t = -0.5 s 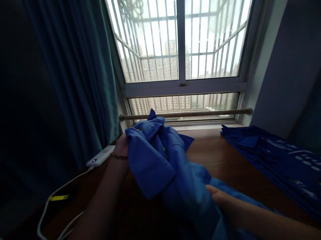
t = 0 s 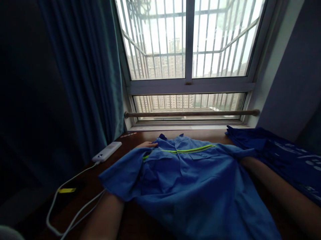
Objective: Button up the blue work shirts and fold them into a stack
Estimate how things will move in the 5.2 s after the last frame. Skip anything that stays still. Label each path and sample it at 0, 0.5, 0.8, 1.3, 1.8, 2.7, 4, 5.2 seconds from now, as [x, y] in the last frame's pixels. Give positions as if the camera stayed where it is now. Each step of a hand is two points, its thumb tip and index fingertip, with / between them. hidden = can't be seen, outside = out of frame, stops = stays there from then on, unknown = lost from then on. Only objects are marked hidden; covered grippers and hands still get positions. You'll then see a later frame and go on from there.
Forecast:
light blue work shirt with neon stripe: hidden [198, 183] [190, 181] [188, 179] [188, 177] [188, 178] [187, 175] [190, 173]

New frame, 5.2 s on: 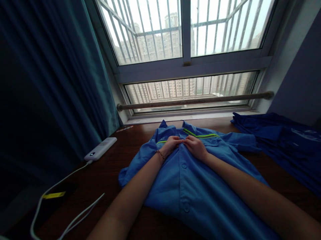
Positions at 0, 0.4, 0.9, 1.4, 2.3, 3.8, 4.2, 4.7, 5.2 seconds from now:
light blue work shirt with neon stripe: [191, 172] [191, 172] [194, 171] [194, 169] [193, 168] [204, 159] [202, 157] stops
left hand: [185, 140]/[180, 143] [187, 139]/[183, 144] [195, 152]/[188, 153] [187, 143]/[187, 143] [188, 143]/[184, 144] [201, 152]/[197, 150] [190, 144]/[189, 142] [191, 142]/[189, 143] [192, 143]/[190, 144]
right hand: [185, 143]/[183, 144] [186, 143]/[187, 145] [195, 133]/[193, 132] [185, 146]/[181, 146] [186, 149]/[184, 150] [204, 128]/[205, 130] [191, 141]/[189, 140] [191, 147]/[191, 145] [193, 146]/[192, 149]

